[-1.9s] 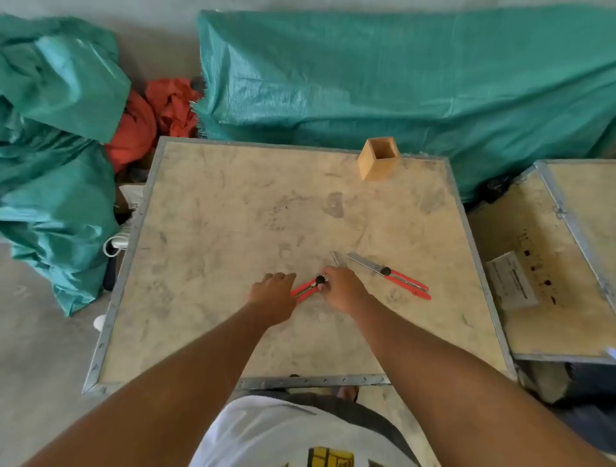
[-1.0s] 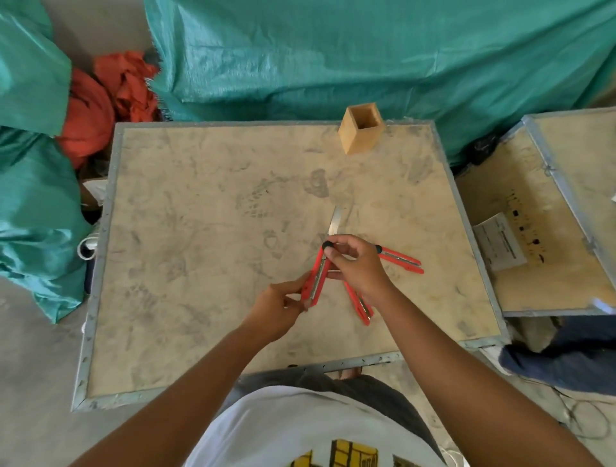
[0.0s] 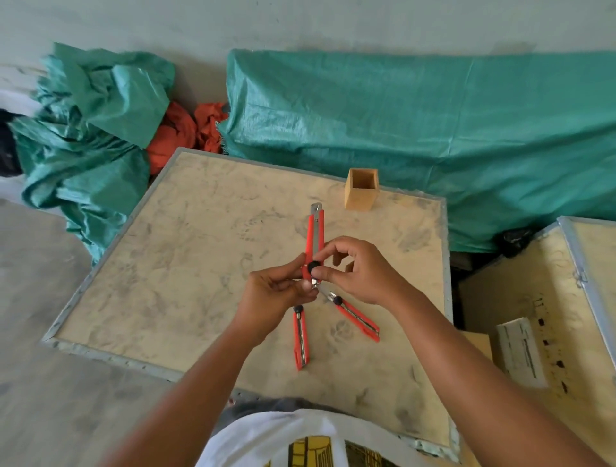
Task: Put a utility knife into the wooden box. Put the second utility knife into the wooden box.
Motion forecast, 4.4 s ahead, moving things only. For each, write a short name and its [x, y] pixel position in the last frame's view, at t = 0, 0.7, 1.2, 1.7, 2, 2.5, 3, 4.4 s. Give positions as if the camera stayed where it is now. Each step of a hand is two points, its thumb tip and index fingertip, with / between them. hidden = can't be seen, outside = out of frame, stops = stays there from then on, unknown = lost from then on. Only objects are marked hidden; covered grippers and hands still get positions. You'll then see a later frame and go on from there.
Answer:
red utility knife: [315, 245] [299, 232] [356, 193] [379, 157] [372, 167] [369, 177] stops
left hand: [311, 286]/[312, 256] [283, 276]/[289, 243] [332, 227]/[340, 201] [363, 184]/[364, 164] [361, 193]/[351, 163] [357, 191]/[354, 161] [351, 206]/[346, 178] [291, 356]/[306, 326]
right hand: [313, 271]/[315, 261] [287, 260]/[290, 250] [354, 208]/[352, 191] [377, 166]/[378, 154] [375, 174]/[372, 162] [374, 180]/[374, 169] [368, 203]/[369, 190] [309, 311]/[308, 301]

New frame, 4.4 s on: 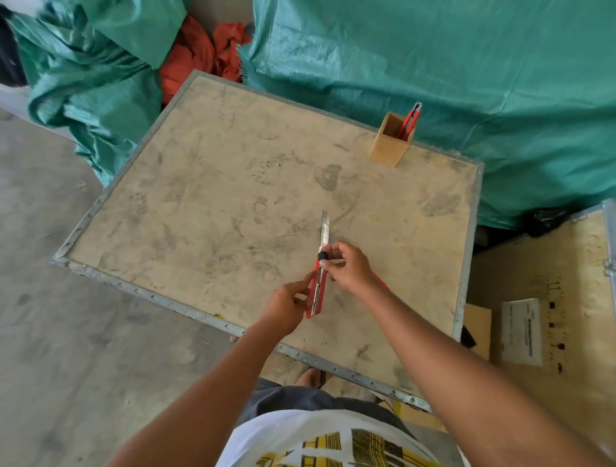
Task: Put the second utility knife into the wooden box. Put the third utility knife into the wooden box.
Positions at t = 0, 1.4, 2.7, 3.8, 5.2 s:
red utility knife: [318, 284] [329, 186] [407, 130] [392, 125] [394, 121]
red utility knife: [379, 281] [379, 281] [379, 281] [379, 281] [362, 278]
left hand: [299, 304]/[317, 278] [307, 214]/[318, 178] [387, 141]/[404, 118] [386, 139]/[385, 118] [355, 285]/[366, 269]
right hand: [322, 263]/[322, 253] [316, 213]/[320, 189] [416, 126]/[417, 108] [411, 128]/[409, 112] [364, 263]/[352, 254]

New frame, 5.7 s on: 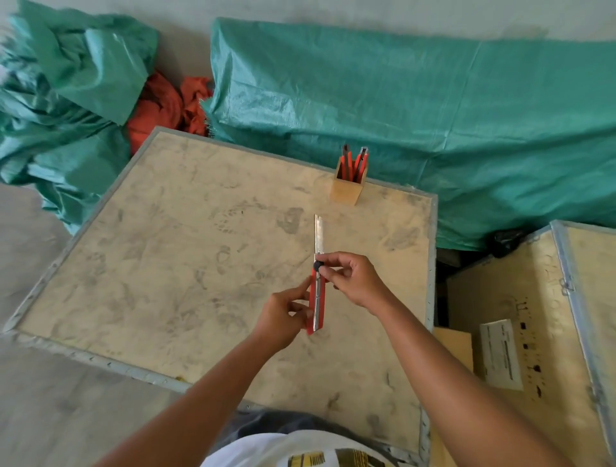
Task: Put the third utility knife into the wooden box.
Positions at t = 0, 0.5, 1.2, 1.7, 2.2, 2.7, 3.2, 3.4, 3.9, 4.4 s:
red utility knife: [317, 294] [271, 266] [233, 235] [228, 236] [253, 234] [326, 200] [365, 149] [363, 151] [364, 159] [366, 158]
left hand: [304, 313]/[314, 279] [259, 283]/[268, 255] [216, 255]/[233, 228] [210, 257]/[227, 229] [233, 255]/[250, 228] [303, 218]/[321, 196] [348, 169]/[357, 148] [344, 176]/[335, 148] [344, 181]/[346, 160] [351, 171]/[349, 150]
right hand: [322, 270]/[317, 259] [274, 264]/[269, 251] [226, 262]/[225, 245] [210, 267]/[217, 250] [244, 249]/[252, 233] [331, 211]/[328, 189] [371, 160]/[367, 146] [368, 157]/[365, 145] [368, 168]/[364, 159] [368, 171]/[368, 156]

